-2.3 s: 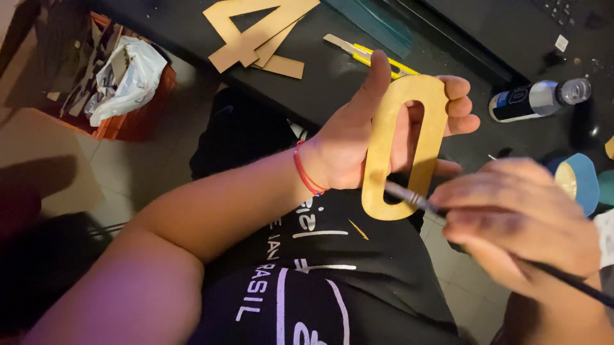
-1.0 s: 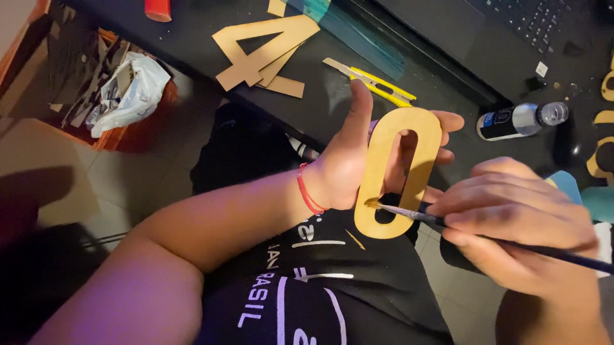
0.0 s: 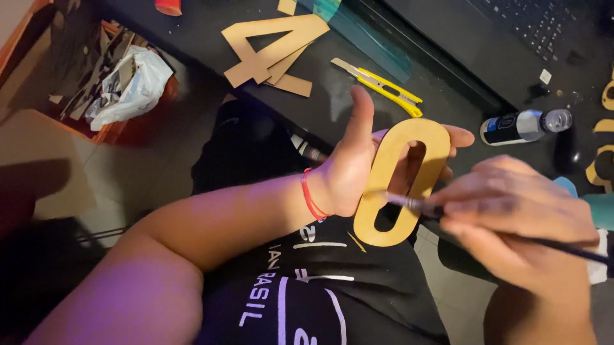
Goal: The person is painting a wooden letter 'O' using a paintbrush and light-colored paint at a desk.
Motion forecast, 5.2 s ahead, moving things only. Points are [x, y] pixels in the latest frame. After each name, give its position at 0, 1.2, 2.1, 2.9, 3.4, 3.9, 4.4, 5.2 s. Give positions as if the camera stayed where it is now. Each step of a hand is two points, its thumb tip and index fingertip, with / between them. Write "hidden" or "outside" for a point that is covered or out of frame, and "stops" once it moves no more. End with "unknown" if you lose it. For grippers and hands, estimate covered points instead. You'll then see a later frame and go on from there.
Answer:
wooden letter O: [402, 182] [402, 184] [394, 163] [401, 167] [408, 179] [408, 176] [386, 142] [380, 132]
black-handled paintbrush: [504, 235] [517, 242] [463, 294] [486, 284] [474, 270] [472, 284] [477, 292] [480, 267]
left hand: [353, 86]/[466, 140] [357, 97]/[463, 127] [357, 71]/[447, 114] [368, 77]/[460, 125] [375, 98]/[476, 159] [369, 105]/[471, 149] [329, 66]/[433, 81] [294, 68]/[406, 60]
right hand: [448, 223]/[452, 212] [481, 197]/[491, 200] [422, 277]/[434, 274] [456, 278]/[458, 270] [452, 262]/[446, 258] [441, 273]/[441, 258] [450, 268]/[464, 271] [454, 252]/[464, 256]

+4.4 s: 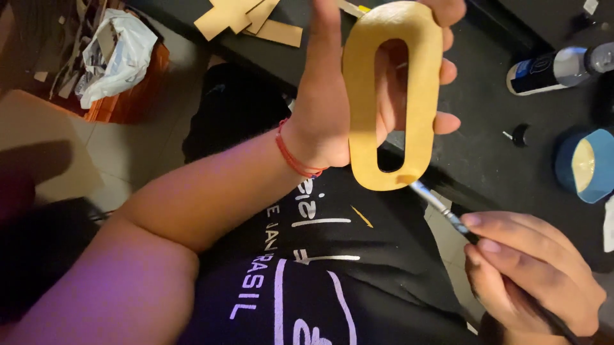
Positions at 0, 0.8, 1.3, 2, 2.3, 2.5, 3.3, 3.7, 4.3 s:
wooden letter O: [392, 96] [385, 83] [380, 79] [382, 96] [382, 103] [378, 103] [400, 133] [398, 138] [395, 140]
black-handled paintbrush: [499, 265] [504, 239] [524, 251] [521, 264] [525, 260] [498, 280] [559, 225] [521, 261] [503, 264]
left hand: outside/[454, 9] [272, 3]/outside outside outside/[447, 3] outside/[452, 9] outside/[447, 15] [358, 11]/[469, 69] [370, 14]/[471, 84] [369, 17]/[471, 91]
right hand: [466, 240]/[484, 243] [472, 223]/[485, 226] [493, 225]/[507, 228] [490, 254]/[499, 247] [494, 258]/[506, 248] [478, 278]/[477, 262] [512, 217]/[523, 202] [472, 243]/[479, 238] [476, 262]/[460, 241]

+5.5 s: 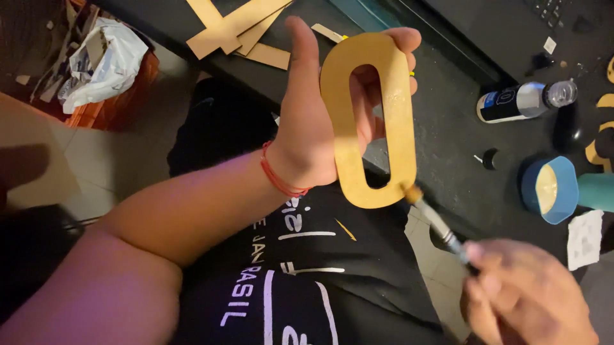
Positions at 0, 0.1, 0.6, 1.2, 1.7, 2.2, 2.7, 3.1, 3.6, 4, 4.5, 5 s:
wooden letter O: [368, 120] [374, 114] [414, 139] [419, 143] [421, 183] [416, 202] [413, 235] [394, 179] [357, 105] [361, 119] [383, 146] [384, 151]
black-handled paintbrush: [489, 286] [456, 278] [488, 257] [471, 254] [471, 268] [499, 266] [476, 252] [449, 263] [441, 295] [458, 302] [468, 297] [479, 304]
left hand: [290, 19]/[414, 38] [287, 22]/[416, 34] [339, 125]/[471, 96] [347, 153]/[479, 118] [344, 219]/[487, 152] [326, 250]/[489, 174] [330, 297]/[489, 203] [296, 221]/[471, 149] [238, 32]/[371, 11] [254, 31]/[388, 26] [312, 38]/[433, 72] [312, 36]/[439, 80]
right hand: [462, 282]/[469, 265] [441, 280]/[457, 286] [459, 248]/[471, 238] [444, 240]/[456, 230] [448, 260]/[460, 248] [463, 238]/[467, 237] [464, 230]/[464, 250] [432, 248]/[451, 253] [426, 278]/[446, 274] [427, 286]/[448, 283] [438, 299]/[438, 286] [447, 311]/[450, 299]

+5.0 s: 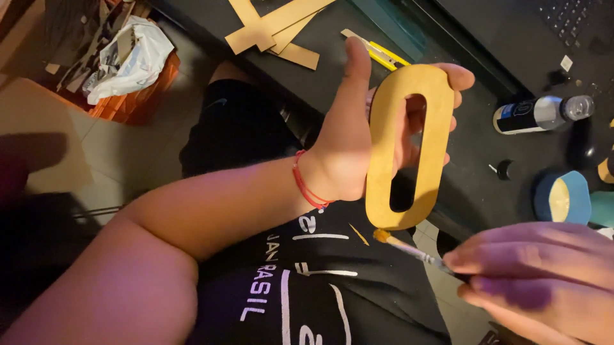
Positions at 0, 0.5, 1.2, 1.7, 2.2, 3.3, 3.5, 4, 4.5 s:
wooden letter O: [410, 147] [411, 164] [412, 171] [413, 177] [408, 181] [411, 194] [410, 193] [407, 203] [408, 200]
black-handled paintbrush: [499, 294] [495, 261] [521, 260] [542, 206] [566, 256] [574, 258] [554, 286] [565, 267] [586, 249]
left hand: [349, 35]/[467, 80] [344, 54]/[484, 108] [355, 52]/[489, 115] [363, 62]/[495, 128] [368, 64]/[486, 128] [399, 77]/[493, 145] [399, 74]/[496, 142] [404, 81]/[500, 151] [404, 82]/[500, 146]
right hand: [466, 302]/[471, 288] [471, 267]/[462, 255] [499, 260]/[494, 248] [522, 200]/[527, 179] [531, 247]/[555, 235] [543, 254]/[552, 244] [522, 277]/[538, 267] [536, 258]/[538, 253] [559, 243]/[562, 246]

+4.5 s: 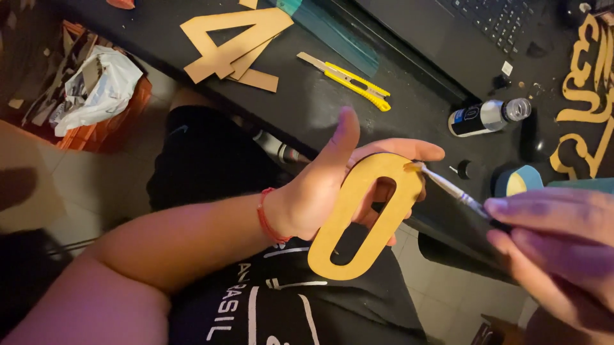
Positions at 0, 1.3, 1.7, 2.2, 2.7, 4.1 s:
wooden letter O: [366, 216] [363, 219] [362, 220] [364, 221] [338, 176] [493, 250]
black-handled paintbrush: [526, 245] [544, 237] [538, 249] [544, 241] [550, 229] [525, 301]
left hand: [348, 109]/[442, 158] [352, 109]/[442, 158] [350, 108]/[443, 157] [356, 114]/[443, 158] [285, 89]/[367, 107] [488, 178]/[488, 195]
right hand: [504, 242]/[507, 244] [527, 238]/[542, 238] [513, 239]/[538, 260] [518, 239]/[534, 242] [558, 246]/[547, 219] [520, 289]/[504, 257]

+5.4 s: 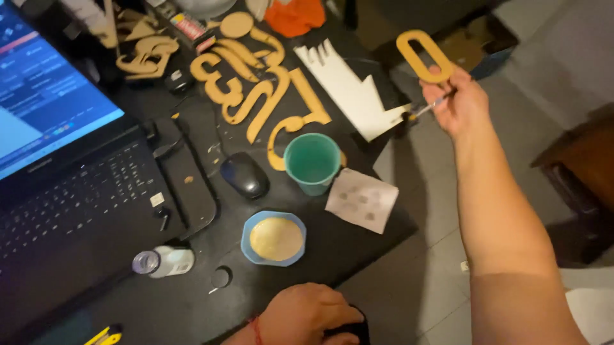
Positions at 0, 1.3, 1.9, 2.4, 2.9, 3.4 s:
black-handled paintbrush: [434, 103] hidden hidden outside outside outside
left hand: [358, 342]/[362, 323] [328, 316]/[344, 299] outside outside outside outside
right hand: [442, 80]/[442, 72] [384, 64]/[376, 61] unknown

